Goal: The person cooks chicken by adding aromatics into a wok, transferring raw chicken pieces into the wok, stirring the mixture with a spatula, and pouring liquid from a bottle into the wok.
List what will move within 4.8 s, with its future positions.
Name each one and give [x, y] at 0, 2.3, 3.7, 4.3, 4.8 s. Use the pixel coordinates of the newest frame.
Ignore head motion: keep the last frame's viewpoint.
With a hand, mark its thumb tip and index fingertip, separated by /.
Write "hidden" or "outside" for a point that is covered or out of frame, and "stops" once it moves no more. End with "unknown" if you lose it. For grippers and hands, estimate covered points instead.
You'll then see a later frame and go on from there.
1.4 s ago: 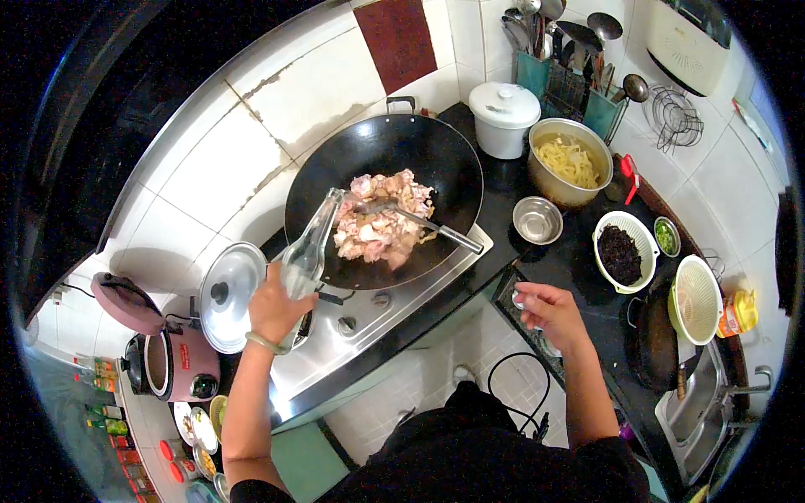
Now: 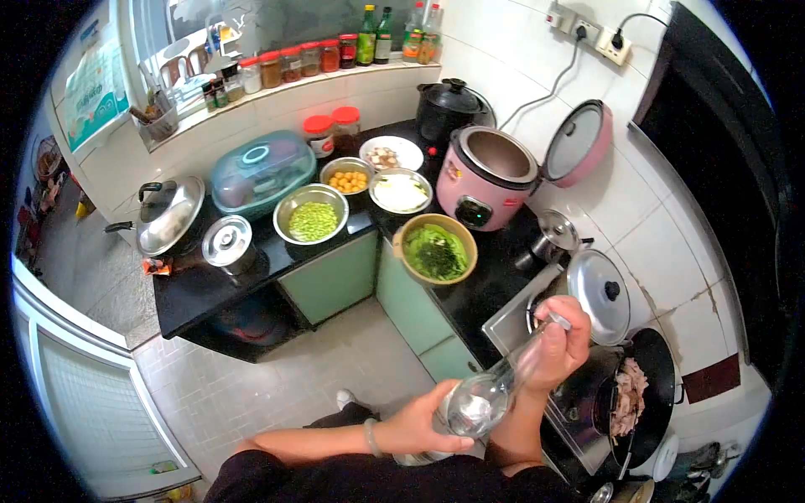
clear glass bottle: [491, 391] [401, 39] hidden hidden hidden
small bottle cap: [560, 322] [409, 3] hidden hidden hidden
metal spatula: [629, 450] hidden [635, 438] [630, 471] [628, 463]

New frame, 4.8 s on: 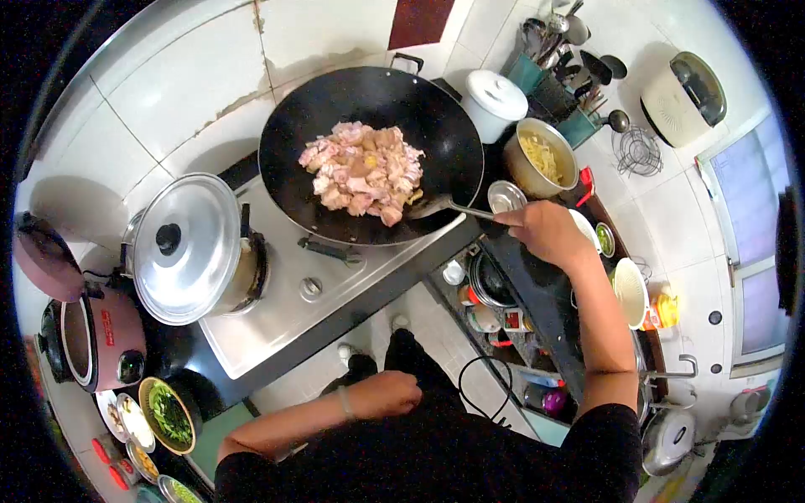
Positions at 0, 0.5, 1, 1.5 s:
metal spatula: [463, 209] [403, 172] [488, 152] [401, 135]
raw chicken pieces: [364, 171] [355, 144] [372, 133] [362, 133]
left hand: [410, 408]/[415, 400] [450, 363]/[449, 357] [316, 254]/[329, 263] [321, 247]/[327, 261]
right hand: [519, 235]/[503, 220] [418, 182]/[407, 168] [517, 153]/[512, 159] [418, 152]/[406, 140]

